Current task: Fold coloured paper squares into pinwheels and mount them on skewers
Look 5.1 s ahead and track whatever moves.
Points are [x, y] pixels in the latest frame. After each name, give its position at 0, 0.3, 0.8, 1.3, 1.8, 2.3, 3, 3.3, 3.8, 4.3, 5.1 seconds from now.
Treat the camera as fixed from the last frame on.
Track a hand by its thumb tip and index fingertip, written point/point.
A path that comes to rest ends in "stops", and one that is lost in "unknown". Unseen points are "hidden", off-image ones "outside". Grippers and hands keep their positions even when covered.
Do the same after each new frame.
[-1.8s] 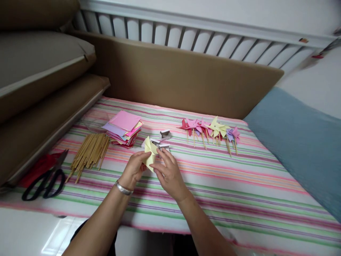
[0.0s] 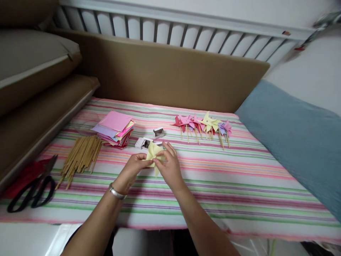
yellow paper pinwheel: [154, 156] [157, 167] [156, 163] [154, 158] [145, 154] [154, 160] [152, 158] [153, 159] [153, 158] [152, 156] [153, 158]
left hand: [155, 161]/[155, 160] [155, 169]/[154, 170] [156, 161]/[154, 154] [155, 157]/[155, 154] [145, 153]/[144, 151] [155, 159]/[154, 157] stops
right hand: [156, 159]/[156, 154] [157, 166]/[158, 145] [157, 161]/[161, 144] [157, 155]/[162, 145] [155, 162]/[152, 157] [157, 155]/[157, 157] [162, 153]/[166, 149] [155, 156]/[156, 153] [157, 155]/[159, 152] [156, 156]/[155, 157] [158, 155]/[163, 146]

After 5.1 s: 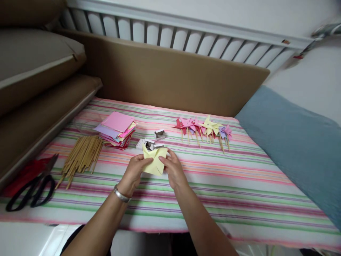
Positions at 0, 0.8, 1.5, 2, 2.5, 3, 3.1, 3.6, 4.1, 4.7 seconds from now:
yellow paper pinwheel: [155, 160] [142, 152] [151, 159] [151, 159] [153, 163] [156, 160] [158, 159] [153, 159] [142, 154] [148, 157]
left hand: [156, 158]/[155, 157] [141, 152]/[142, 149] [155, 161]/[154, 161] [154, 162]/[154, 161] [153, 166]/[151, 168] [157, 161]/[154, 153] [158, 160]/[157, 155] [154, 157]/[153, 156] [143, 153]/[143, 151] [151, 158]/[150, 157]
right hand: [160, 156]/[165, 148] [155, 168]/[150, 161] [155, 162]/[154, 164] [156, 161]/[155, 163] [156, 165]/[154, 151] [159, 162]/[161, 147] [159, 160]/[164, 146] [159, 158]/[162, 147] [154, 166]/[146, 162] [154, 164]/[152, 165]

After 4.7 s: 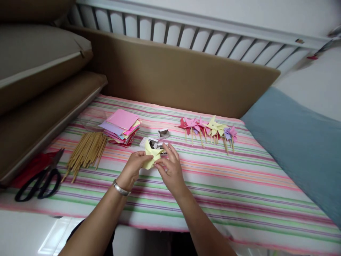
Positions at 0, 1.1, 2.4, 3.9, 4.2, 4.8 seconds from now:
yellow paper pinwheel: [152, 155] [155, 157] [89, 133] [123, 142] [127, 142] [126, 142]
left hand: [155, 156]/[154, 156] [160, 160]/[159, 159] [90, 135]/[93, 130] [123, 142]/[123, 140] [128, 143]/[130, 140] [128, 143]/[129, 140]
right hand: [158, 162]/[155, 164] [161, 161]/[161, 162] [151, 147]/[150, 147] [154, 143]/[154, 145] stops

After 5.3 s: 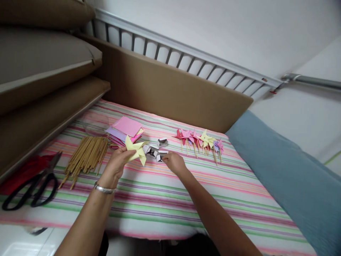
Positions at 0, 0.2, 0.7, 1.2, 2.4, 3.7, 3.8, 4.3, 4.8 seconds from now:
yellow paper pinwheel: [136, 150] [137, 150] [136, 150] [136, 150] [145, 156] [160, 161] stops
left hand: [138, 151]/[137, 148] [138, 151]/[138, 148] [138, 151]/[138, 148] [138, 151]/[138, 148] [147, 157]/[147, 154] [165, 164]/[164, 160] stops
right hand: [166, 159]/[164, 162] [162, 160]/[162, 161] [163, 159]/[161, 160] [162, 160]/[160, 160] [158, 180]/[156, 181] [163, 167]/[163, 166] stops

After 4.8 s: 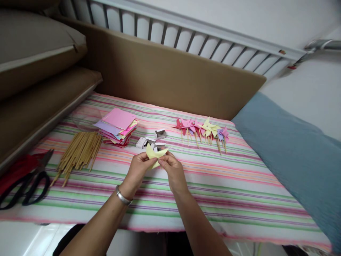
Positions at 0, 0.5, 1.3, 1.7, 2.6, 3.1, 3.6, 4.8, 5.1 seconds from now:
yellow paper pinwheel: [155, 155] [156, 157] [156, 158] [157, 158] [146, 155] [150, 171] [140, 166] [154, 170] [162, 178]
small metal thumbtack: hidden hidden hidden hidden hidden hidden hidden [164, 178] [170, 186]
left hand: [159, 158]/[159, 155] [160, 159]/[160, 156] [160, 160]/[160, 156] [160, 160]/[160, 156] [150, 155]/[149, 152] [148, 172]/[150, 166] [140, 166]/[142, 162] [154, 169]/[151, 169] [162, 176]/[160, 176]
right hand: [159, 160]/[158, 160] [160, 160]/[161, 160] [160, 160]/[162, 160] [160, 160]/[162, 161] [165, 155]/[170, 143] [140, 165]/[147, 169] [135, 163]/[137, 163] [169, 156]/[165, 157] [166, 157]/[160, 155]

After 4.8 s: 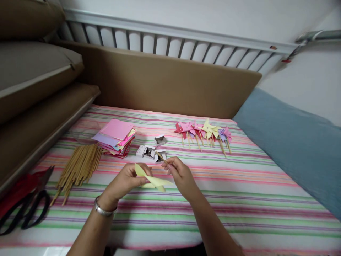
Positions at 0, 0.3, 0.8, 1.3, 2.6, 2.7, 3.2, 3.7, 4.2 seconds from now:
yellow paper pinwheel: [153, 181] [163, 189] [162, 179] [161, 175] [160, 175] [160, 175] [160, 175] [161, 172] [161, 172]
wooden skewer: [160, 157] [162, 162] [160, 165] [158, 167] [157, 166] [157, 166] [157, 166] [155, 165] hidden
small metal thumbtack: [165, 190] [171, 198] [168, 190] [165, 182] [164, 182] [165, 182] [165, 182] hidden hidden
left hand: [153, 180]/[151, 181] [163, 187]/[161, 187] [158, 177]/[158, 177] [154, 172]/[157, 170] [153, 170]/[156, 170] [154, 170]/[157, 170] [154, 170]/[156, 170] stops
right hand: [169, 165]/[165, 165] [166, 166]/[160, 163] [165, 167]/[159, 165] [163, 170]/[157, 166] [162, 172]/[156, 167] [161, 172]/[156, 166] [162, 174]/[157, 167] [164, 172]/[157, 167] [164, 171]/[158, 170]

